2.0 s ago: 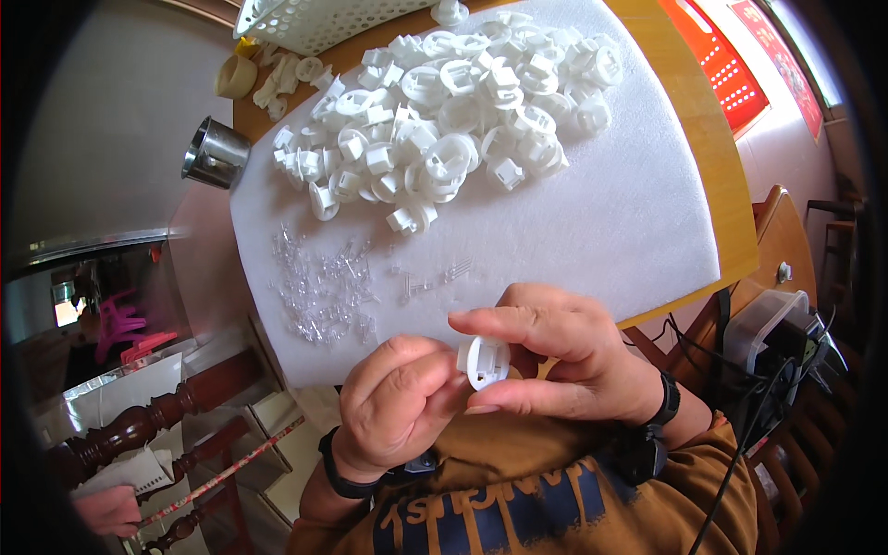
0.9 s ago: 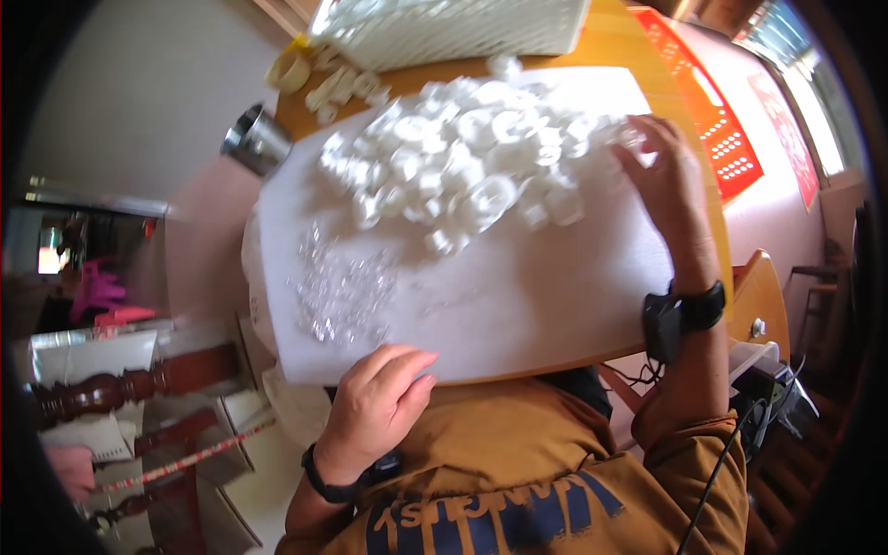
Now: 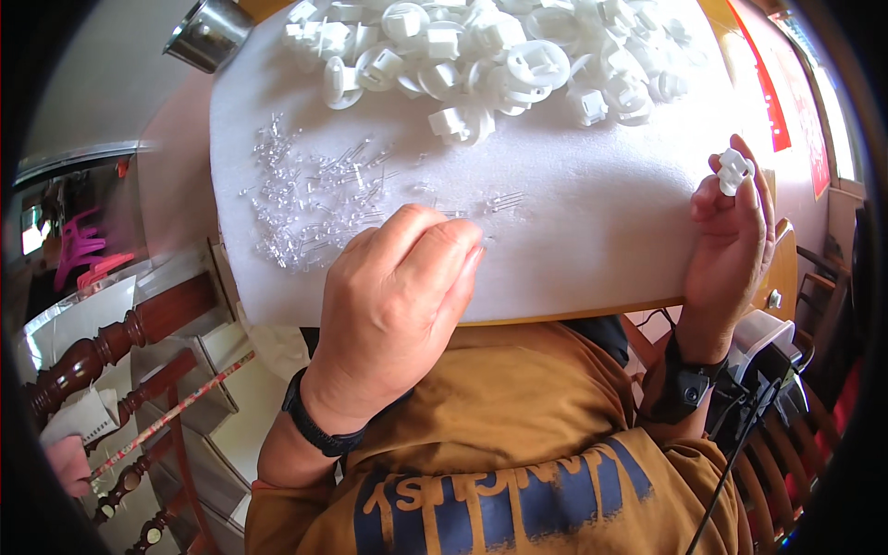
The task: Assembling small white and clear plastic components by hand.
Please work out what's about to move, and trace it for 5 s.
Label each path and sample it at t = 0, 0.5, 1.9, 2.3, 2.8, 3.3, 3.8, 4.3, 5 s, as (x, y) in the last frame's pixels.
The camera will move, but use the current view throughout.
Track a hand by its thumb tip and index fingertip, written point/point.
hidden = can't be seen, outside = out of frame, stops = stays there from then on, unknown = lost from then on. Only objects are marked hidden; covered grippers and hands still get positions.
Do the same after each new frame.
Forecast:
white round plastic housing: (733, 171) (726, 175) (569, 284) (567, 287) (567, 289) (571, 294) (568, 294) stops
clear LED with wire legs: hidden (498, 196) (549, 353) (560, 341) (557, 335) (553, 327) (547, 323) (546, 319) (562, 323)
left hand: (465, 254)/(466, 243) (475, 224)/(475, 214) (523, 362)/(523, 340) (531, 352)/(546, 330) (530, 343)/(540, 322) (522, 334)/(537, 315) (517, 325)/(538, 298) (515, 325)/(537, 302) (523, 327)/(551, 314)
right hand: (748, 177)/(731, 137) (739, 186)/(724, 140) (601, 300)/(556, 225) (602, 305)/(548, 233) (600, 308)/(546, 235) (597, 326)/(550, 237) (584, 329)/(550, 234) (591, 308)/(548, 230) (598, 305)/(539, 241)

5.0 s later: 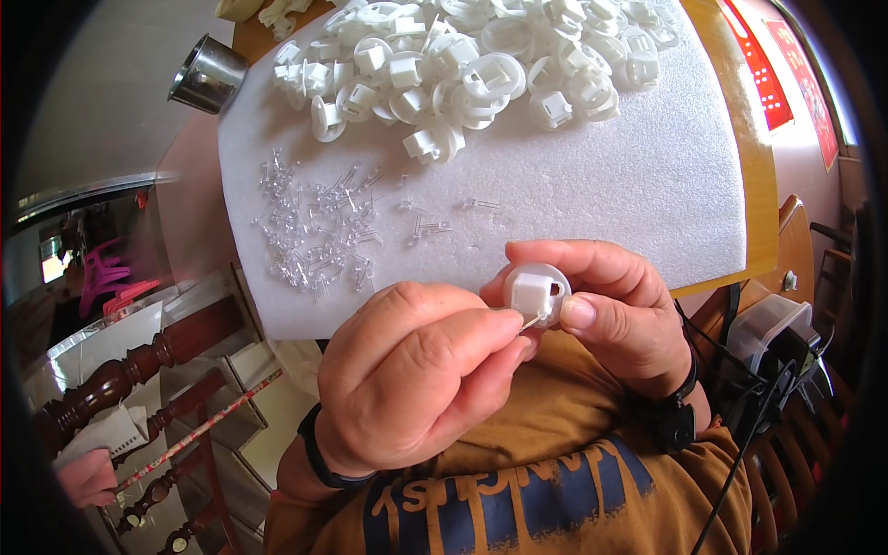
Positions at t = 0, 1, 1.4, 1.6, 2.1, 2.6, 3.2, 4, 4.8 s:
white round plastic housing: (536, 294) (539, 291) (534, 300) (528, 302) (530, 312) (535, 320) (535, 320) (765, 146) (714, 232)
clear LED with wire legs: (529, 323) (510, 321) (509, 322) (512, 325) (499, 327) (501, 334) (506, 340) hidden (702, 253)
left hand: (496, 329)/(511, 315) (495, 324)/(505, 306) (491, 320)/(495, 310) (493, 320)/(493, 312) (486, 325)/(491, 311) (489, 334)/(497, 323) (493, 337)/(502, 324) (484, 335)/(497, 319) (494, 343)/(503, 330)
right hand: (570, 304)/(511, 246) (546, 337)/(529, 250) (538, 346)/(523, 260) (533, 352)/(518, 267) (532, 360)/(522, 273) (533, 366)/(522, 282) (541, 381)/(519, 283) (760, 139)/(769, 130) (746, 251)/(689, 172)

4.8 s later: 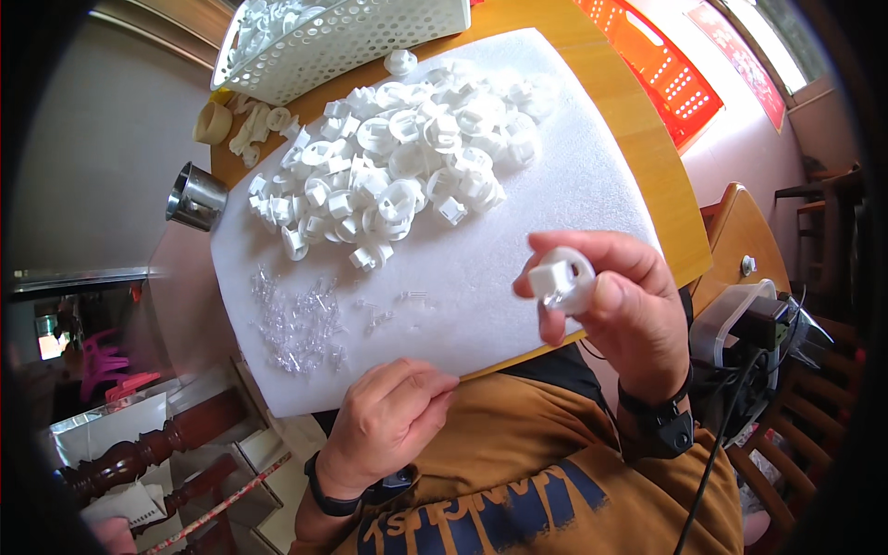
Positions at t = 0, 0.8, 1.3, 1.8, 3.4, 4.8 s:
white round plastic housing: (561, 280) (507, 322) (526, 306) (527, 305) hidden hidden
clear LED with wire legs: (552, 300) (492, 332) (527, 276) (529, 272) hidden hidden
left hand: (444, 396)/(446, 384) (447, 396)/(451, 381) (448, 395)/(450, 381) (447, 394)/(451, 378) (388, 393)/(385, 387) (384, 331)/(377, 325)
right hand: (591, 286)/(535, 241) (545, 316)/(481, 298) (556, 239)/(465, 291) (550, 241)/(464, 294) (570, 133)/(588, 99) (503, 203)/(515, 181)

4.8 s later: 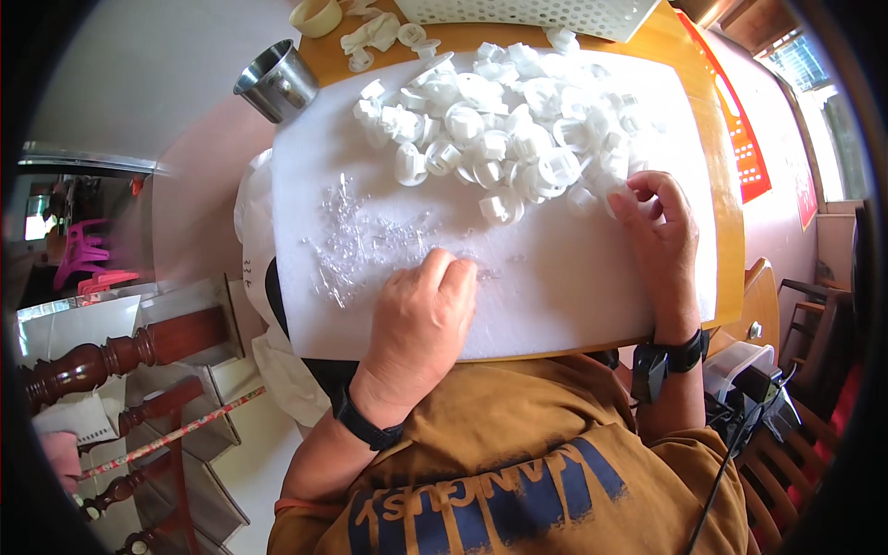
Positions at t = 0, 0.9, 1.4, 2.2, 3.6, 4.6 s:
white round plastic housing: (619, 200) (548, 380) (496, 383) (521, 377) (511, 365) (518, 353)
clear LED with wire legs: hidden (473, 418) (492, 372) (493, 401) (494, 384) (496, 376)
left hand: (469, 287)/(469, 279) (467, 418)/(470, 407) (479, 382)/(484, 365) (483, 402)/(477, 389) (498, 388)/(478, 384) (493, 384)/(480, 375)
right hand: (617, 203)/(632, 188) (552, 415)/(543, 333) (514, 413)/(480, 347) (549, 388)/(502, 335) (545, 360)/(510, 332) (538, 381)/(531, 341)

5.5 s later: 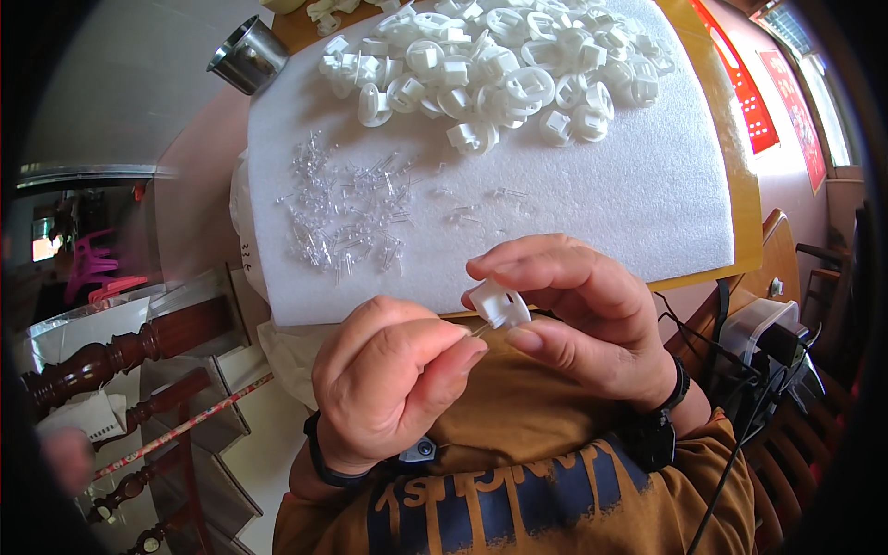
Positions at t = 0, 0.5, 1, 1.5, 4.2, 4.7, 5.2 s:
white round plastic housing: (499, 302) (499, 305) (501, 314) (757, 151) hidden hidden hidden
white round plastic housing: hidden hidden hidden hidden (658, 166) (619, 197) (611, 234)
left hand: (475, 340)/(459, 327) (459, 333)/(453, 320) (470, 330)/(470, 320) (447, 317)/(448, 300) (209, 457)/(211, 441) (482, 207)/(490, 192) (483, 220)/(486, 209)
right hand: (517, 344)/(498, 278) (513, 345)/(500, 284) (516, 354)/(502, 293) (746, 154)/(758, 134) (663, 175)/(657, 139) (647, 198)/(618, 163) (635, 252)/(594, 189)

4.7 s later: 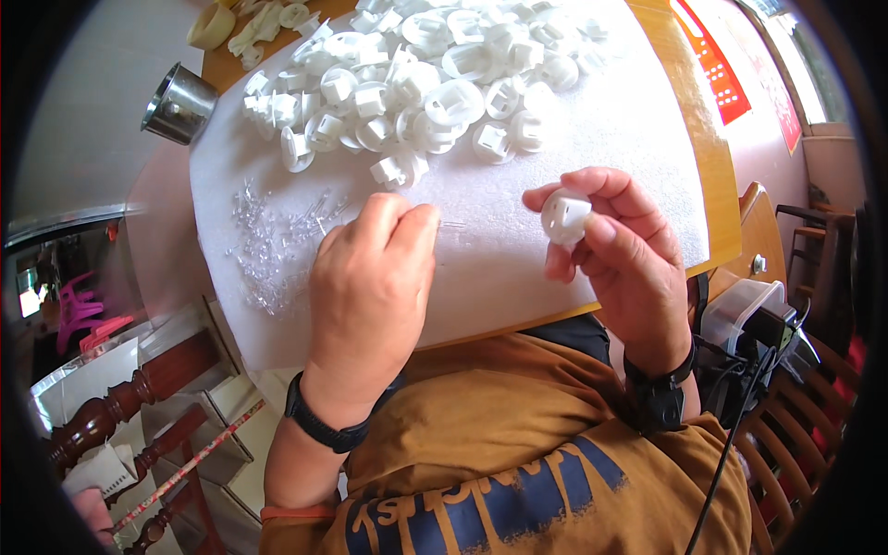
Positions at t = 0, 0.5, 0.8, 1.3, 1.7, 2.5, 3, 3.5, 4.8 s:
white round plastic housing: (566, 218) (552, 274) (521, 288) (481, 331) (476, 343) (485, 339) (472, 345) (477, 355) hidden
clear LED with wire legs: (448, 226) (439, 238) (428, 338) (447, 385) (449, 390) (455, 378) (445, 373) (463, 373) hidden
left hand: (420, 240)/(426, 224) (421, 255)/(421, 247) (409, 335)/(405, 329) (418, 385)/(413, 373) (431, 388)/(420, 382) (434, 374)/(431, 371) (445, 372)/(434, 356) (446, 365)/(446, 354) (411, 354)/(412, 339)
right hand: (599, 216)/(565, 176) (581, 293)/(530, 221) (560, 305)/(504, 233) (519, 343)/(454, 278) (515, 357)/(446, 293) (505, 368)/(468, 282) (491, 383)/(458, 305) (494, 394)/(459, 321) (625, 73)/(635, 49)

